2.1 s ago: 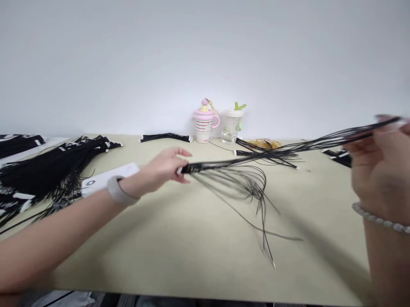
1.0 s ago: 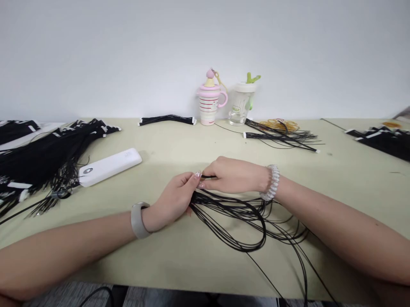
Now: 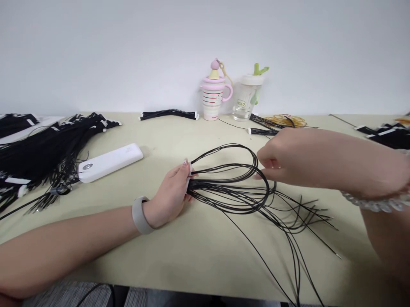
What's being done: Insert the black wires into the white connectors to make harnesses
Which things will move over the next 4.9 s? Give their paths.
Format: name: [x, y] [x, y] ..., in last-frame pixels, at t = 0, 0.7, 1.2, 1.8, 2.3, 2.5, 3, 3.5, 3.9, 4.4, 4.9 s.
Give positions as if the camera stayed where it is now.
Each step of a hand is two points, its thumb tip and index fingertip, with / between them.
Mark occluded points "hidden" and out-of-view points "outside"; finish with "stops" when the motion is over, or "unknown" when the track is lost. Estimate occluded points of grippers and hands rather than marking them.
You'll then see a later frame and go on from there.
black wire harness with white connectors: [231, 188] [234, 207] [234, 202] [230, 185] [231, 182] [231, 182] [229, 186] [231, 188] [232, 196] [231, 200] [231, 202]
left hand: [193, 160]/[194, 180] [194, 174]/[196, 189] [193, 167]/[197, 181] [194, 163]/[193, 180] [194, 162]/[194, 177] [193, 158]/[194, 175] [196, 160]/[198, 176] [194, 162]/[195, 178] [197, 166]/[198, 182] [201, 168]/[198, 185] [201, 170]/[197, 188]
right hand: [263, 171]/[288, 172] [203, 194]/[216, 214] [207, 190]/[215, 198] [268, 128]/[267, 134] [316, 91]/[307, 95] [327, 84]/[316, 101] [292, 92]/[288, 96] unknown

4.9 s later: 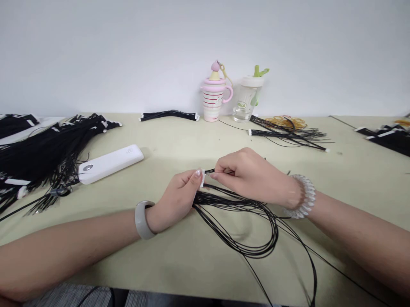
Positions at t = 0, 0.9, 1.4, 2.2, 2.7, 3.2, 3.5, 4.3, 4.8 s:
black wire harness with white connectors: [232, 204] [233, 213] [233, 214] [233, 214] [232, 198] [229, 198] [235, 206] stops
left hand: [202, 172]/[197, 190] [202, 176]/[195, 194] [203, 177]/[197, 195] [202, 174]/[200, 191] [194, 167]/[194, 183] [191, 165]/[193, 180] [197, 169]/[199, 183] [198, 170]/[203, 180] [197, 167]/[201, 179]
right hand: [218, 175]/[228, 184] [210, 177]/[216, 184] [211, 179]/[212, 185] [210, 176]/[209, 184] [231, 160]/[237, 152] [241, 168]/[252, 176] [214, 196]/[231, 204] [206, 196]/[220, 204] [210, 194]/[221, 199]

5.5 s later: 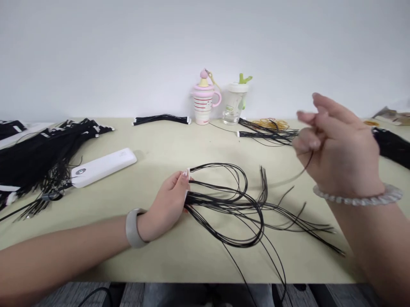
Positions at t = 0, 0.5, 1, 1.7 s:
black wire harness with white connectors: [225, 203] [225, 224] [227, 225] [229, 229]
left hand: [190, 171]/[191, 187] [201, 182]/[194, 200] [204, 186]/[196, 202] [206, 194]/[199, 207]
right hand: [304, 122]/[306, 101] [218, 189]/[223, 199] [216, 189]/[225, 201] [216, 192]/[228, 205]

